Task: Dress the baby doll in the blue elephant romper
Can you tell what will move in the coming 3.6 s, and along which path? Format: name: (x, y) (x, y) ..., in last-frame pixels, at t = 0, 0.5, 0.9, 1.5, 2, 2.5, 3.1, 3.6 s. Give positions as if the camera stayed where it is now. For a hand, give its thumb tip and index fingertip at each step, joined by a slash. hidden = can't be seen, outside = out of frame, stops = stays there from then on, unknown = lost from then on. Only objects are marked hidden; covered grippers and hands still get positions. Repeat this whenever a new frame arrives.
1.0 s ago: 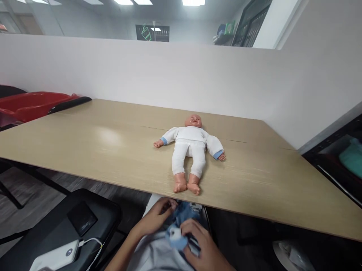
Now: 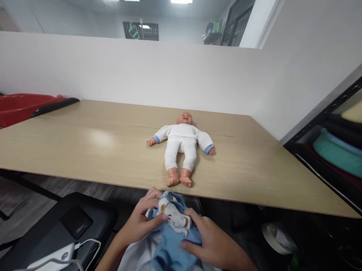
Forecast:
blue elephant romper: (173, 233) (195, 214) (185, 197) (173, 198) (183, 205) (179, 200) (176, 190) (175, 189)
left hand: (168, 216)/(167, 217) (178, 231)/(183, 186) (174, 175)/(175, 161) (179, 173)/(178, 172) (165, 182)/(176, 176) (171, 186)/(175, 178) (165, 182)/(169, 171) (163, 181)/(168, 166)
right hand: (184, 245)/(181, 224) (203, 189)/(193, 178) (202, 195)/(196, 182) (175, 212)/(172, 185) (178, 189)/(173, 179) (171, 190)/(170, 175) (182, 187)/(177, 169) (184, 185)/(175, 169)

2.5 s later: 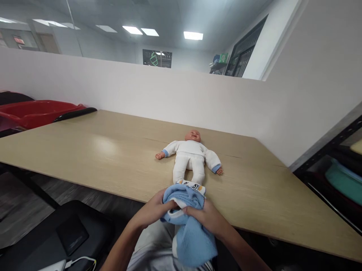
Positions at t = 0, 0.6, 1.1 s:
blue elephant romper: (188, 220) (182, 209) (182, 207)
left hand: (181, 203)/(184, 195) (171, 199)/(176, 188) (170, 197)/(177, 181)
right hand: (181, 208)/(179, 191) (189, 206)/(185, 186) (191, 204)/(183, 186)

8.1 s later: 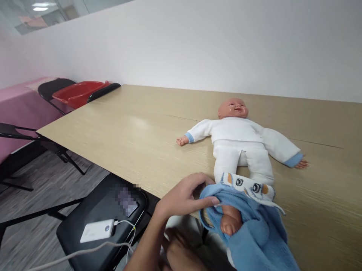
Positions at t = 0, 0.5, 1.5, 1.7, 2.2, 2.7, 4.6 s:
blue elephant romper: (249, 218) (255, 225) (253, 196) (251, 188) (253, 185) (251, 191) (277, 220)
left hand: (223, 205)/(217, 191) (228, 203)/(221, 192) (237, 181)/(233, 175) (234, 169)/(227, 170) (236, 162)/(231, 163) (228, 164)/(222, 163) (268, 210)/(268, 196)

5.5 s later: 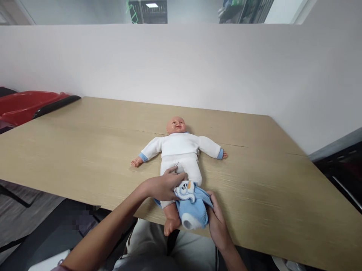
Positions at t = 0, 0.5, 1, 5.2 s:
blue elephant romper: (192, 205) (185, 215) (195, 227) (201, 212)
left hand: (184, 199)/(187, 190) (178, 203)/(178, 199) (183, 210)/(179, 202) (189, 218)/(192, 191)
right hand: (204, 199)/(198, 196) (196, 209)/(189, 202) (198, 212)/(195, 214) unknown

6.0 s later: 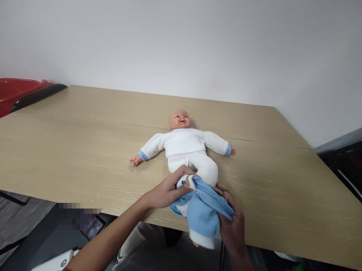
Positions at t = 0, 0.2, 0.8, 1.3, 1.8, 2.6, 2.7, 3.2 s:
blue elephant romper: (203, 207) (203, 206) (204, 195) (199, 177) (199, 186) (194, 174) (194, 174) (191, 166)
baby doll in white outfit: (186, 153) (186, 153) (187, 151) (187, 149) (187, 153) (190, 147) (190, 147) (188, 142)
left hand: (194, 188)/(196, 180) (193, 185)/(196, 180) (198, 179)/(197, 176) (191, 167)/(193, 163) (185, 191)/(179, 171) (180, 162)/(177, 160) (178, 163)/(175, 160) (179, 149)/(176, 151)
right hand: (214, 200)/(212, 197) (213, 199)/(218, 208) (221, 188)/(216, 179) (208, 161)/(204, 162) (217, 178)/(211, 166) (207, 152)/(205, 156) (203, 157)/(203, 155) (199, 142)/(200, 144)

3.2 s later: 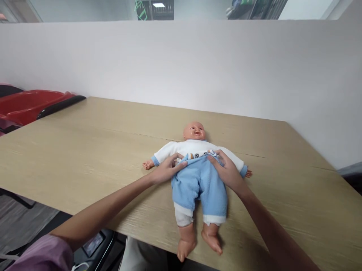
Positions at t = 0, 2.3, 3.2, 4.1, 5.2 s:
blue elephant romper: (199, 182) (202, 175) (199, 177) (197, 176) (196, 176)
left hand: (187, 164)/(184, 165) (179, 153)/(184, 151) (175, 148)/(183, 151) (174, 154)/(174, 155) (172, 143)/(172, 148)
right hand: (209, 157)/(208, 158) (223, 167)/(222, 168) unknown

